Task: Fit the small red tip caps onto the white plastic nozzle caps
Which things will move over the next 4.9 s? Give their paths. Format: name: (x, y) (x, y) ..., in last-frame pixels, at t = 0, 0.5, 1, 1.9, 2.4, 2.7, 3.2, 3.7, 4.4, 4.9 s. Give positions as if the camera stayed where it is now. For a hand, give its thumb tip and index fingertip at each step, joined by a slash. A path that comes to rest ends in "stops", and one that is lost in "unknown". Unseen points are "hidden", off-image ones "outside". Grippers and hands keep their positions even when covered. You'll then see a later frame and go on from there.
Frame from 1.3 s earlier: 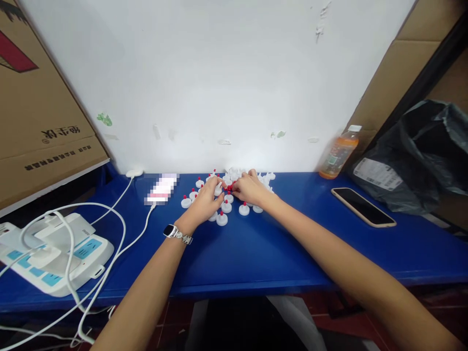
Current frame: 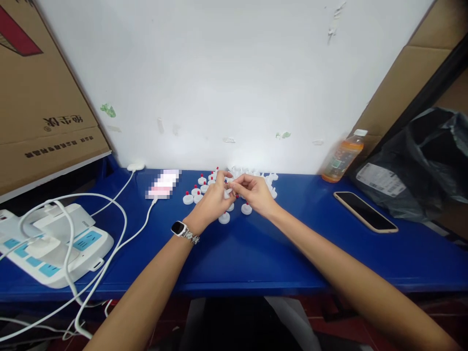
left hand: (236, 194)/(234, 179) (218, 183)/(211, 170) (222, 185)/(217, 177) (226, 186)/(222, 181) (225, 184)/(221, 182) (223, 183)/(220, 180) (224, 184)/(221, 181) (227, 187)/(226, 167) (228, 188)/(227, 184) (226, 184)/(224, 188)
right hand: (228, 185)/(233, 190) (226, 163)/(224, 163) (231, 160)/(233, 162) (229, 165)/(234, 164) (226, 171)/(230, 169) (230, 171)/(233, 171) (228, 169)/(234, 169) (230, 178)/(232, 185) (238, 194)/(239, 193) (240, 187)/(242, 190)

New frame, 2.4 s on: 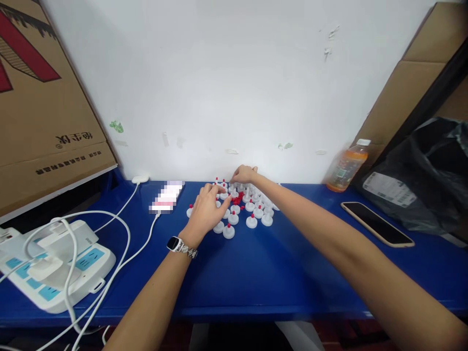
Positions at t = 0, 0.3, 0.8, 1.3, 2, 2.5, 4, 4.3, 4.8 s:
white plastic nozzle cap: hidden hidden hidden (229, 192) (228, 197) (226, 195) (234, 198) (232, 193) (210, 180)
left hand: (229, 197)/(226, 195) (228, 196)/(224, 192) (229, 197)/(225, 194) (232, 200)/(231, 180) (233, 201)/(231, 196) (231, 197)/(228, 201) (241, 203)/(240, 193) (238, 200)/(233, 182) (191, 191)/(192, 194)
right hand: (230, 182)/(234, 180) (234, 182)/(236, 182) (231, 180)/(237, 180) (234, 190)/(236, 197) (242, 206)/(243, 205) (245, 199)/(246, 202) (238, 191)/(244, 193) (233, 187)/(239, 192) (213, 175)/(213, 176)

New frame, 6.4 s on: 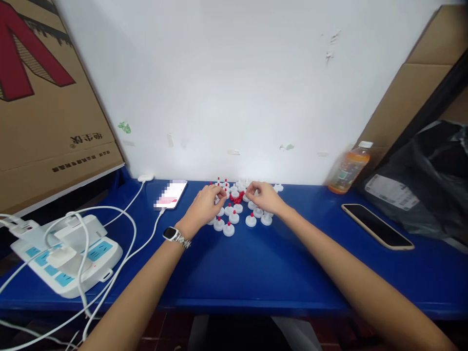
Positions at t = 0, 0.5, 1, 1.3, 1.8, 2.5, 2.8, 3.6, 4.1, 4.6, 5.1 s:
white plastic nozzle cap: hidden (243, 189) (229, 193) (231, 193) (232, 194) (237, 195) (236, 195) (232, 183) hidden hidden hidden
left hand: (225, 197)/(225, 200) (232, 192)/(232, 193) (236, 195)/(235, 191) (237, 194)/(232, 197) (239, 196)/(234, 197) (242, 200)/(242, 195) (243, 201)/(241, 182) (229, 193)/(227, 187) (226, 191)/(227, 187) (234, 195)/(233, 190) (233, 195)/(232, 196)
right hand: (247, 194)/(247, 195) (242, 191)/(241, 190) (236, 188)/(234, 191) (245, 207)/(245, 208) (243, 187)/(242, 187) (240, 187)/(248, 193) (238, 188)/(246, 193) (233, 179)/(232, 179) (230, 184)/(232, 183) (234, 186)/(232, 189) (240, 200)/(242, 202)

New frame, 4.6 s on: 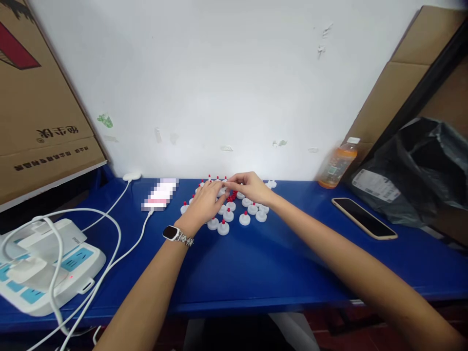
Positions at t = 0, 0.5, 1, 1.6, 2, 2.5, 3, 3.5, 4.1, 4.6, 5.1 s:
white plastic nozzle cap: (222, 191) (222, 191) (230, 190) (234, 191) (234, 192) (234, 182) hidden hidden hidden hidden hidden
white plastic nozzle cap: hidden hidden hidden hidden hidden hidden hidden (226, 184) (223, 194) (227, 193) (230, 195)
left hand: (228, 193)/(227, 188) (227, 193)/(226, 194) (235, 194)/(232, 196) (239, 196)/(236, 179) (236, 195)/(236, 178) (221, 189)/(223, 189) (234, 204)/(234, 208) (230, 193)/(227, 179) (228, 196)/(226, 195) (233, 198)/(229, 197) (236, 200)/(234, 194)
right hand: (228, 183)/(226, 186) (235, 198)/(236, 199) (237, 184)/(239, 186) (241, 182)/(246, 192) (238, 184)/(242, 196) (236, 178)/(234, 178) (233, 178)/(233, 178) (228, 179)/(228, 182) (236, 198)/(236, 200) (235, 185)/(235, 184) (234, 185)/(241, 192)

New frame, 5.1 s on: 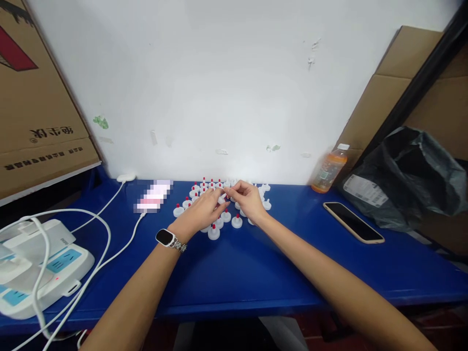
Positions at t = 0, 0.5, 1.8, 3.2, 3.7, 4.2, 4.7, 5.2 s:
white plastic nozzle cap: hidden hidden (224, 180) (222, 194) (222, 193) (224, 194) hidden hidden
left hand: (228, 203)/(226, 197) (229, 198)/(222, 176) (219, 195)/(217, 182) (227, 199)/(228, 187) (227, 199)/(226, 184) (229, 201)/(228, 178) (217, 193)/(220, 188) (220, 197)/(221, 195)
right hand: (225, 188)/(233, 195) (224, 183)/(230, 187) (226, 177)/(227, 179) (228, 184)/(232, 191) (225, 185)/(229, 193) (226, 186)/(233, 196) (230, 179)/(232, 181) (227, 202)/(228, 201)

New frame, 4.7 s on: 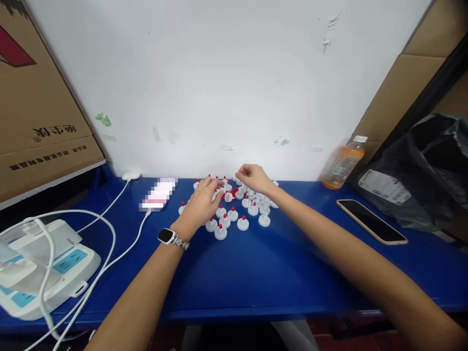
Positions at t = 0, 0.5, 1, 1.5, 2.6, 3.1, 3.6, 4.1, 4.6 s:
white plastic nozzle cap: hidden hidden hidden hidden (224, 192) (221, 193) (222, 194) (229, 191) (235, 192)
left hand: (223, 191)/(226, 186) (226, 195)/(227, 193) (232, 194)/(229, 185) (229, 192)/(225, 187) (230, 194)/(230, 186) (226, 196)/(227, 188) (226, 197)/(227, 190) (235, 197)/(234, 186) (239, 199)/(237, 177)
right hand: (236, 175)/(238, 178) (233, 200)/(234, 199) (235, 184)/(235, 191) (236, 172)/(234, 173) (229, 184)/(229, 193) (231, 201)/(232, 203) (232, 202)/(233, 204) (239, 181)/(239, 185) (238, 180)/(242, 189)

